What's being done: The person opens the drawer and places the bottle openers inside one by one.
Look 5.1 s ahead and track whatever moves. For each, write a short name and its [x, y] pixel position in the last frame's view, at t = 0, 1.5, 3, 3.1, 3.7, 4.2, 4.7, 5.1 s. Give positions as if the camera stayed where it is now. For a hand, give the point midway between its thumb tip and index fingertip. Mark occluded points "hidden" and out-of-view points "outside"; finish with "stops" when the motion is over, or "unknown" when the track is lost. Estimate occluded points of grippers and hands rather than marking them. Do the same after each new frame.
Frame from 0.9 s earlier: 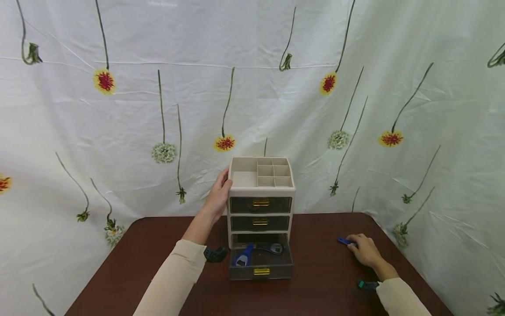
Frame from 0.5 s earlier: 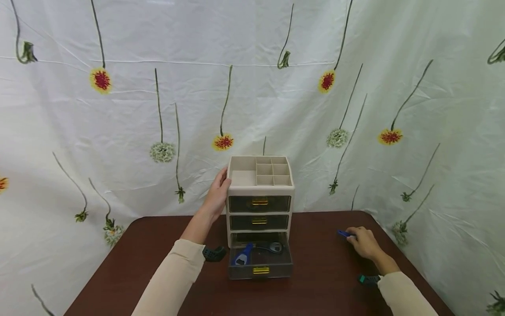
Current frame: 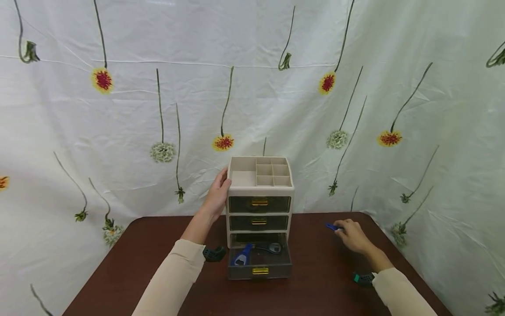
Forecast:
blue bottle opener: [336, 228] [276, 242] [272, 263] [272, 263] [272, 263] [272, 263] hidden hidden
translucent gray drawer with gold handle: [260, 262] [260, 262] [260, 262] [260, 262] [260, 263] [259, 257] [258, 251] [258, 248]
right hand: [323, 228] [264, 243] [250, 279] [249, 280] [253, 270] [251, 261] [250, 252] [250, 247]

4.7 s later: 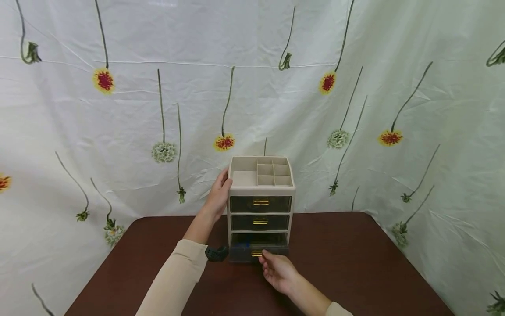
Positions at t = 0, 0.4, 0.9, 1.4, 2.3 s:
translucent gray drawer with gold handle: [259, 251] [259, 247] [258, 246] [258, 244] [259, 239]
right hand: [251, 251] [251, 247] [252, 245] [252, 243] [251, 238]

